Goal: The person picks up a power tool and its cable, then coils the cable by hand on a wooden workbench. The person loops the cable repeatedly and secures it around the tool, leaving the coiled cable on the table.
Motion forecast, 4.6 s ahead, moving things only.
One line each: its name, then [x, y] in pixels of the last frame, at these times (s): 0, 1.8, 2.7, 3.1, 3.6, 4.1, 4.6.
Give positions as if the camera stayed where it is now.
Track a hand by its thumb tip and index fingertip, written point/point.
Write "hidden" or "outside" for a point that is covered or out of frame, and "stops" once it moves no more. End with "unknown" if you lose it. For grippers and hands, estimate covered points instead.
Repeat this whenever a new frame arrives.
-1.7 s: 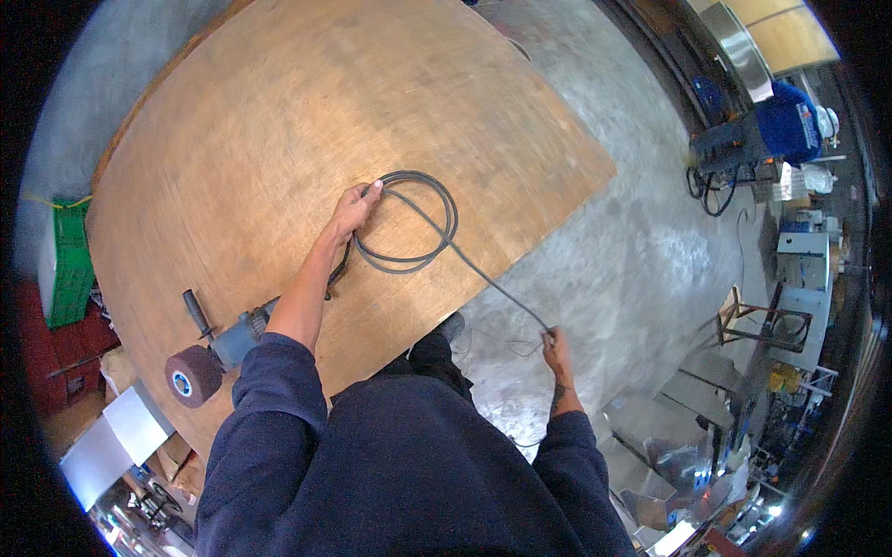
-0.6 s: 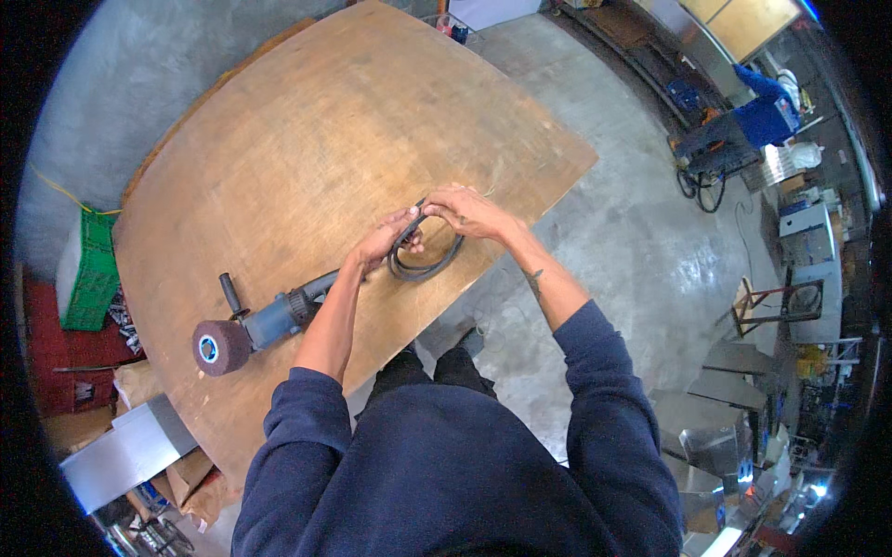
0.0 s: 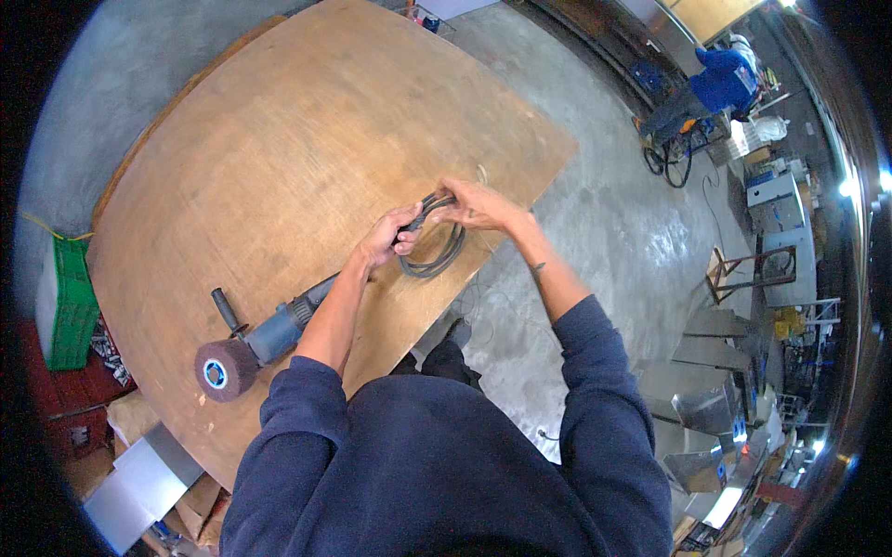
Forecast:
black and beige power cable: [431, 237] [437, 239] [416, 215] [423, 214] [425, 216] stops
left hand: [416, 202]/[419, 218] [413, 209]/[395, 224] [393, 184]/[381, 199] [395, 185]/[382, 201] [411, 191]/[396, 208] [423, 198]/[424, 213] [422, 193]/[413, 212]
right hand: [437, 207]/[438, 199] [478, 245]/[478, 238] [590, 274]/[594, 281] [545, 261]/[553, 259] [504, 268]/[508, 263] [424, 221]/[423, 217] [451, 209]/[446, 208]

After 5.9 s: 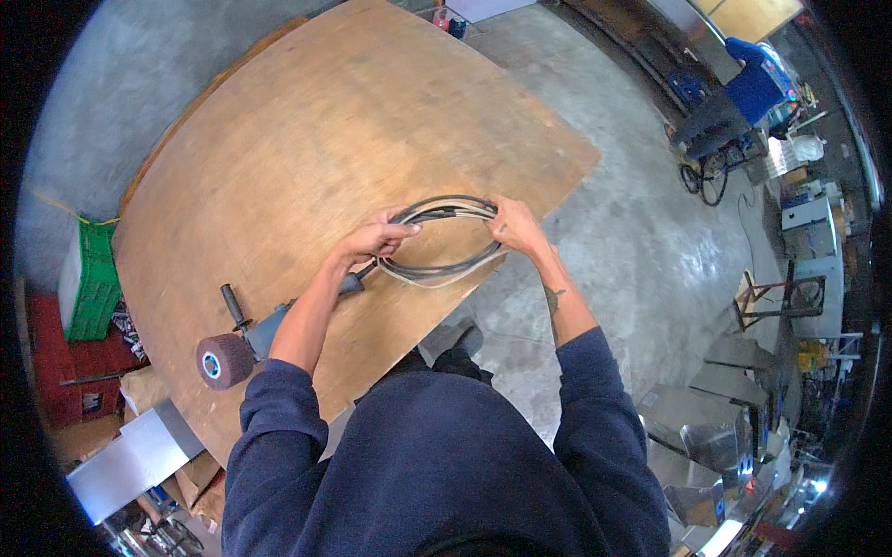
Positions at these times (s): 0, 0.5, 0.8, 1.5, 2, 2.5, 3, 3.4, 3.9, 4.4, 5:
black and beige power cable: [438, 240] [466, 259] [454, 262] [433, 283] [424, 283] [396, 220] [440, 253] [440, 262] [445, 260] [444, 266] [452, 286]
left hand: [416, 228]/[412, 227] [440, 241]/[426, 253] [403, 249]/[400, 267] [409, 261]/[390, 281] [396, 243]/[373, 265] [355, 192]/[358, 209] [426, 217]/[412, 241] [437, 230]/[425, 255] [436, 230]/[424, 249] [436, 241]/[425, 253] [452, 258]/[432, 265]
right hand: [490, 220]/[483, 210] [520, 242]/[522, 224] [503, 233]/[505, 218] [477, 267]/[477, 251] [461, 296]/[465, 283] [542, 374]/[548, 366] [552, 344]/[549, 336] [470, 299]/[472, 292] [485, 274]/[487, 291] [575, 343]/[567, 340] [501, 301]/[487, 288]

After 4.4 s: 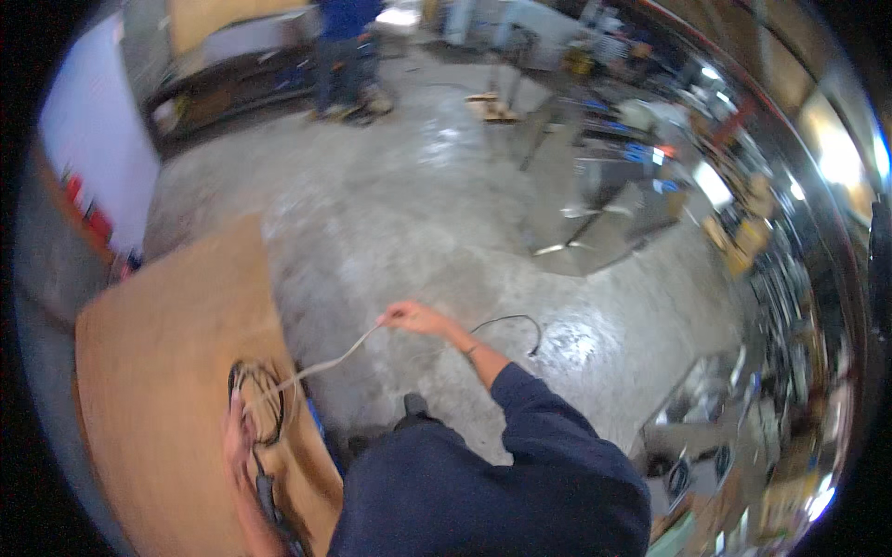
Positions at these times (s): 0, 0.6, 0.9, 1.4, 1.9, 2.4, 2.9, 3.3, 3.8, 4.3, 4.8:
black and beige power cable: [259, 401] [280, 403] [281, 403] [281, 405] [282, 410] [280, 412] [283, 412] [285, 421] [269, 411] [265, 411] [250, 416]
left hand: [238, 396]/[246, 408] [256, 391]/[258, 408] [254, 393]/[257, 410] [252, 391]/[259, 409] [252, 392]/[259, 408] [249, 393]/[258, 410] [269, 405]/[266, 416] [268, 415]/[262, 431] [238, 418]/[234, 439] [229, 420]/[230, 439] [216, 424]/[221, 444]
right hand: [385, 322]/[385, 325] [307, 372]/[302, 374] [285, 406]/[282, 404] [276, 393]/[274, 385] [269, 399]/[260, 392] [268, 394]/[264, 386] [272, 408]/[262, 388] [295, 404]/[289, 386] [279, 363]/[271, 352] [288, 354]/[286, 351] [284, 388]/[281, 384]

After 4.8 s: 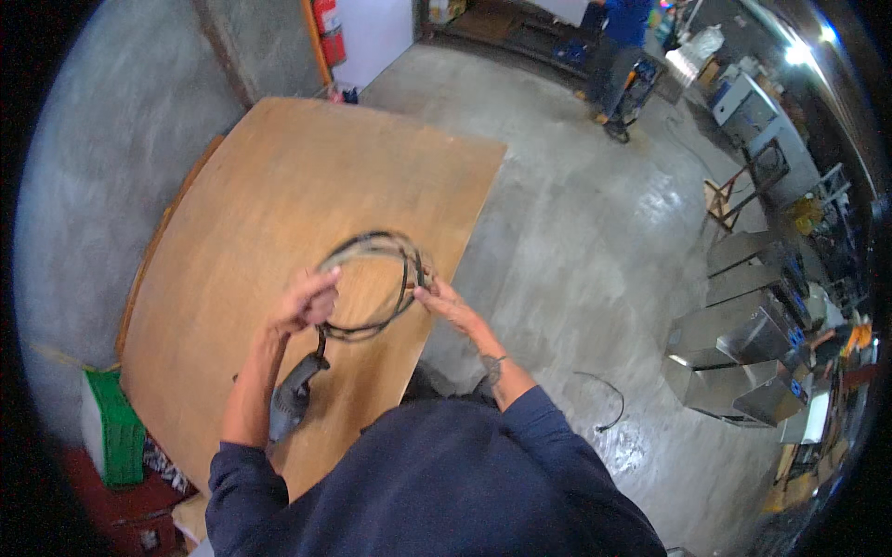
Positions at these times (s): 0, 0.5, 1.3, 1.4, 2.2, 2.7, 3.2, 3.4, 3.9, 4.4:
black and beige power cable: [368, 285] [321, 254] [359, 287] [358, 287] [361, 287] [366, 277] [354, 271] [313, 266] [298, 246] [328, 261]
left hand: [336, 267]/[324, 285] [291, 238]/[281, 261] [349, 255]/[337, 280] [348, 255]/[338, 280] [359, 271]/[352, 287] [334, 257]/[325, 282] [312, 235]/[305, 267] [257, 232]/[257, 263] [269, 232]/[273, 258] [303, 248]/[315, 267]
right hand: [417, 288]/[413, 282] [547, 358]/[551, 353] [380, 260]/[399, 255] [371, 258]/[390, 252] [373, 256]/[377, 236] [407, 222]/[405, 212] [386, 246]/[388, 236] [427, 289]/[431, 286] [471, 226]/[477, 224] [323, 218]/[323, 219]

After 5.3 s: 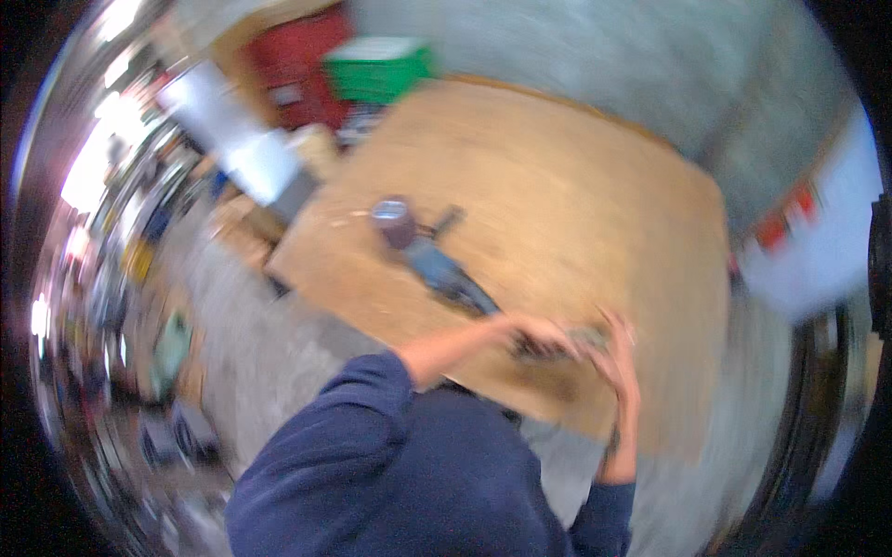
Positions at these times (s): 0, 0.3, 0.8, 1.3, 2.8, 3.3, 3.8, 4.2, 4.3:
black and beige power cable: [557, 344] [574, 361] [577, 370] [585, 370] [571, 337] [563, 343] [560, 347] [556, 350] [557, 354]
left hand: [567, 354]/[570, 357] [591, 371]/[583, 368] [594, 378]/[577, 370] [589, 384]/[579, 384] [591, 323]/[567, 314] [592, 325]/[569, 334] [590, 333]/[564, 336] [591, 331]/[580, 344] [583, 315]/[577, 329]
right hand: [581, 344]/[597, 307] [599, 362]/[603, 349] [622, 362]/[626, 355] [626, 366]/[634, 353] [590, 409]/[590, 401] [580, 331]/[593, 335] [589, 349]/[592, 346] [571, 337]/[589, 332] [571, 327]/[592, 325]

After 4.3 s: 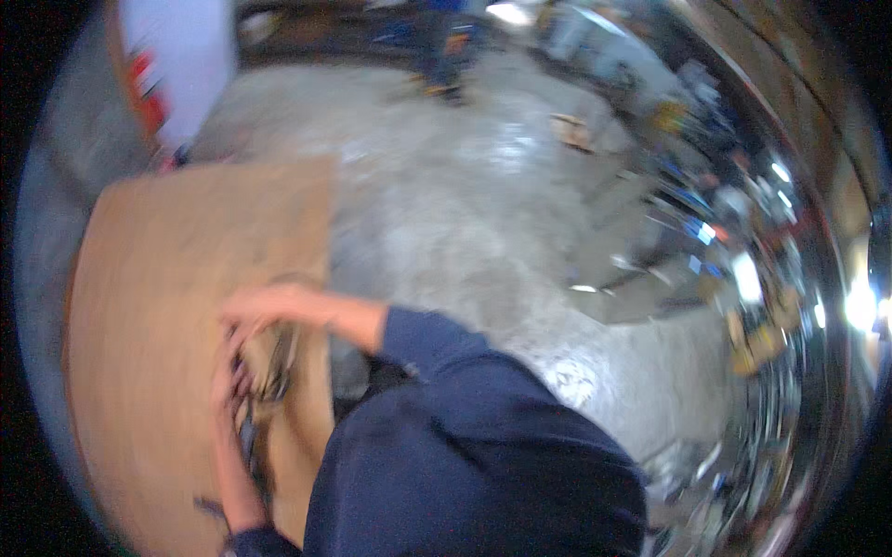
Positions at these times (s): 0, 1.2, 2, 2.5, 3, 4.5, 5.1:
black and beige power cable: [268, 355] [267, 349] [272, 362] [274, 355] [281, 341] [277, 362] [262, 339]
left hand: [224, 339]/[240, 341] [245, 339]/[237, 359] [276, 347]/[272, 340] [248, 326]/[266, 352] [272, 334]/[280, 347] [250, 350]/[281, 360] [242, 340]/[275, 358]
right hand: [236, 352]/[231, 327] [286, 323]/[279, 302] [265, 344]/[256, 340] [279, 354]/[277, 341] [284, 347]/[272, 337] [257, 353]/[252, 340] [240, 319]/[245, 311]

